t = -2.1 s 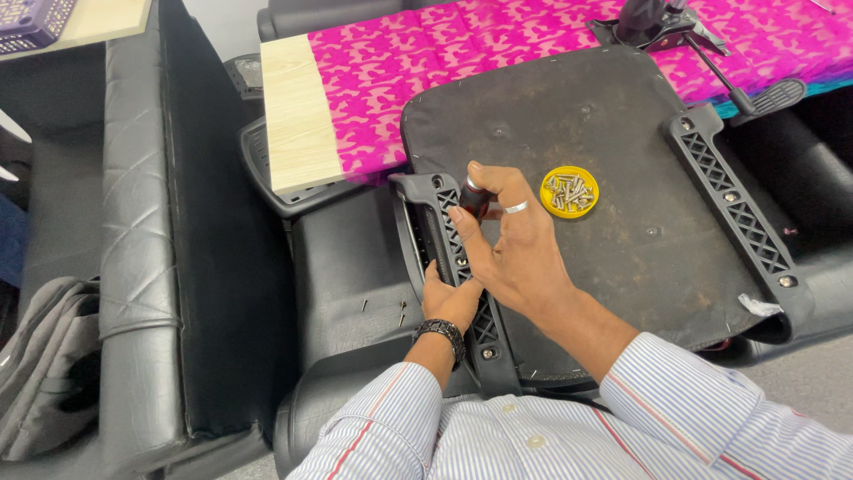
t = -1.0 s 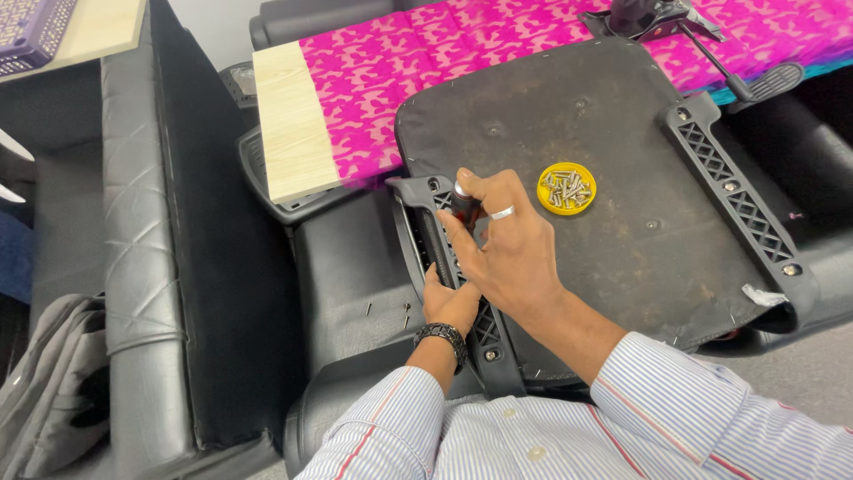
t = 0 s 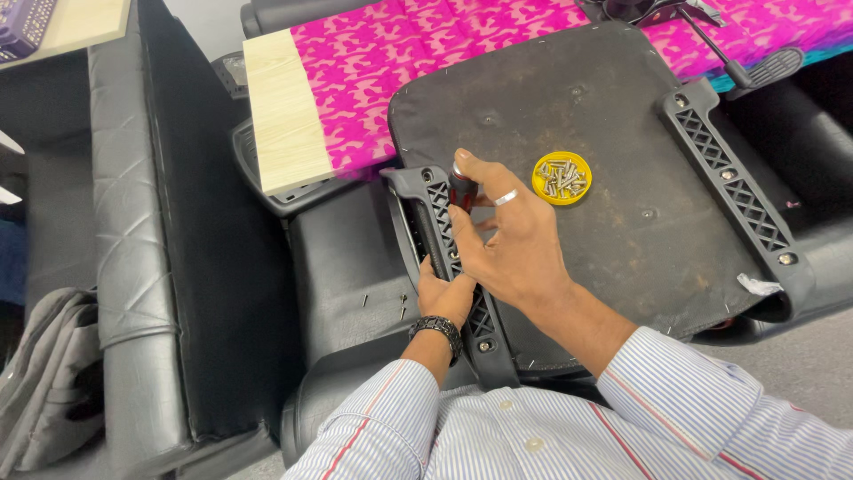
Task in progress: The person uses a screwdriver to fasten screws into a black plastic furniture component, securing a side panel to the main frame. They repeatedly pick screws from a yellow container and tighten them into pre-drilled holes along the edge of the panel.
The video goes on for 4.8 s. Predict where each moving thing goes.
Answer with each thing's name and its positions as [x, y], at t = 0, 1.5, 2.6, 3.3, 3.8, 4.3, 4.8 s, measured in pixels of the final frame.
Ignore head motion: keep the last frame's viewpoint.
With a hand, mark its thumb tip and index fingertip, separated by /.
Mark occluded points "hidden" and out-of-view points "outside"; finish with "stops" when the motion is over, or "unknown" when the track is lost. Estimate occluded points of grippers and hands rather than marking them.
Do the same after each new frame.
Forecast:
right hand: [454, 211]/[458, 154] [445, 208]/[454, 169] [448, 212]/[459, 175] [448, 208]/[455, 163] [444, 207]/[466, 169] [452, 210]/[464, 168] [435, 207]/[453, 172]

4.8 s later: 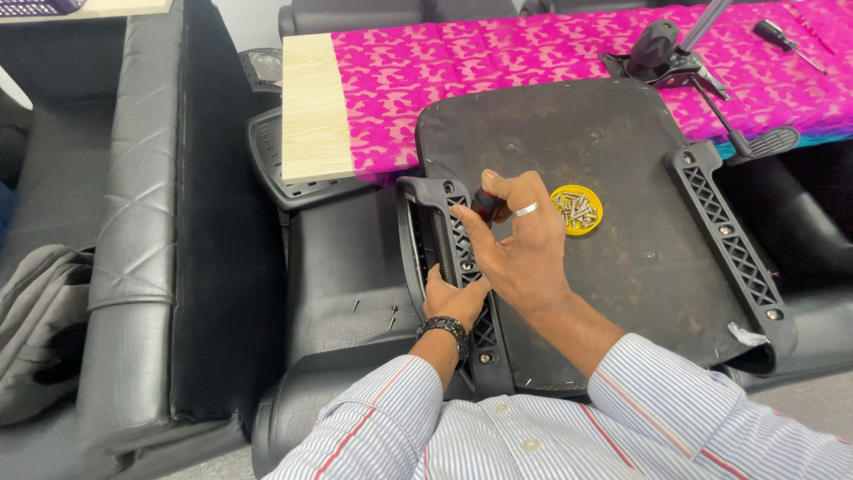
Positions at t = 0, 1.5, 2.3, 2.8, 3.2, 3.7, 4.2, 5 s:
red and black screwdriver: [484, 211] [551, 320] [549, 313] [552, 315] [550, 313] [551, 317] [551, 319] [543, 324]
silver screw: hidden hidden hidden [574, 170] [600, 138] [587, 116] [508, 185] [540, 203]
left hand: [499, 276]/[438, 265] [540, 246]/[543, 238] [569, 218]/[547, 210] [573, 175]/[562, 174] [598, 147]/[593, 127] [595, 122]/[576, 114] [515, 190]/[499, 190] [540, 194]/[528, 200]
right hand: [460, 210]/[486, 179] [544, 288]/[552, 255] [543, 284]/[545, 272] [544, 282]/[548, 268] [547, 283]/[548, 262] [542, 283]/[553, 263] [543, 284]/[559, 262] [536, 293]/[543, 271]

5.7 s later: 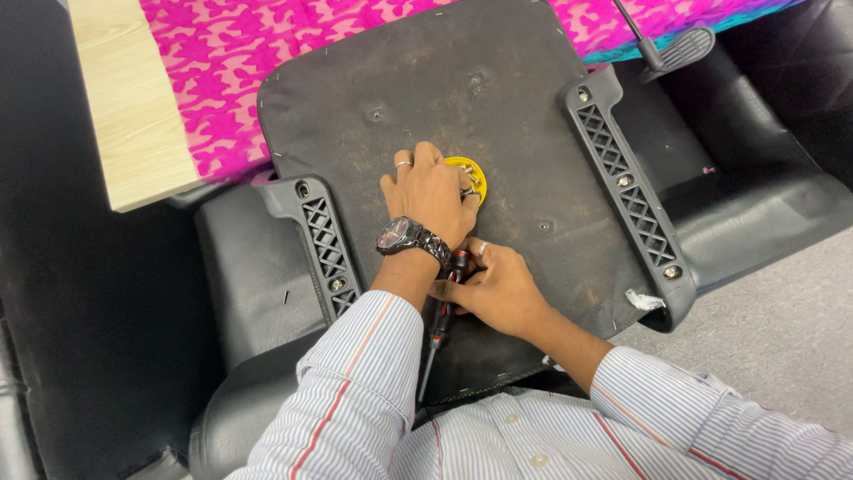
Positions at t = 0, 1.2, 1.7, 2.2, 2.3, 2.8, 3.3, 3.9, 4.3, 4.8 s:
silver screw: hidden [405, 156] [289, 207] [313, 187] [313, 186] hidden hidden [320, 190] [318, 198] hidden
left hand: [468, 201]/[463, 186] [413, 167]/[399, 158] [293, 210]/[282, 198] [313, 189]/[311, 179] [315, 186]/[312, 177] [320, 189]/[318, 180] [322, 190]/[318, 179] [315, 190]/[311, 174] [328, 208]/[318, 184] [327, 189]/[318, 182]
right hand: [432, 288]/[448, 270] [447, 260]/[451, 234] [463, 267]/[467, 270] [456, 277]/[452, 267] [453, 279]/[449, 266] [450, 276]/[448, 264] [451, 276]/[449, 265] [452, 251]/[443, 242] [447, 252]/[440, 244] [443, 256]/[436, 252]

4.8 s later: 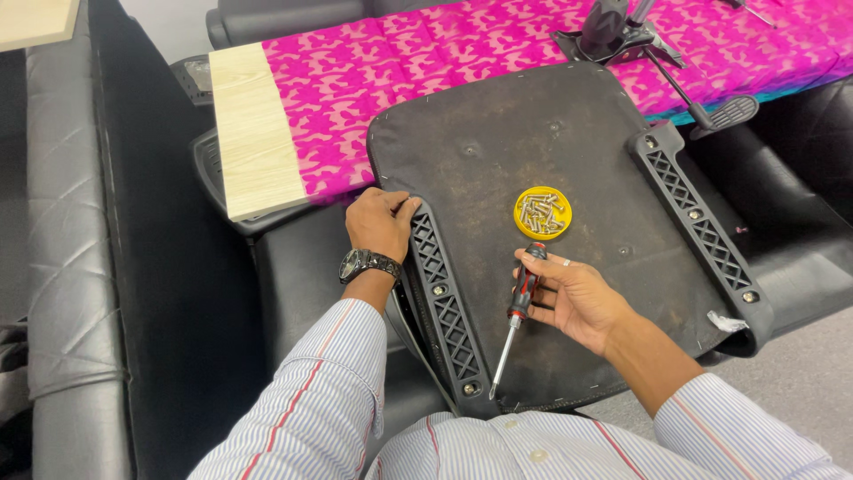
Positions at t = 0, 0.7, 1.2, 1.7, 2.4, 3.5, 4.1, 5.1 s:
red and black screwdriver: [518, 311] [455, 177] [403, 126] [396, 134] [408, 128] [400, 132] [381, 140] [392, 133]
right hand: [529, 257]/[516, 257] [466, 154]/[505, 121] [396, 136]/[417, 66] [386, 140]/[401, 63] [400, 129]/[423, 44] [390, 143]/[397, 62] [370, 158]/[358, 81] [375, 137]/[386, 90]

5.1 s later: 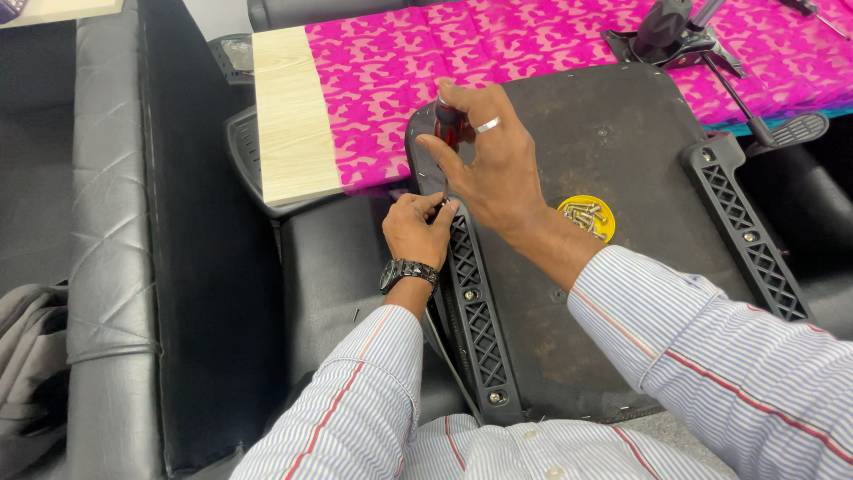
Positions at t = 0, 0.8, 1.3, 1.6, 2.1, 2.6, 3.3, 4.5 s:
right hand: [427, 141]/[446, 92] [427, 138]/[445, 94] [440, 134]/[461, 85] [429, 145]/[449, 100] [439, 132]/[460, 88] [438, 128]/[455, 84] [446, 132]/[469, 91] [420, 138]/[435, 93]

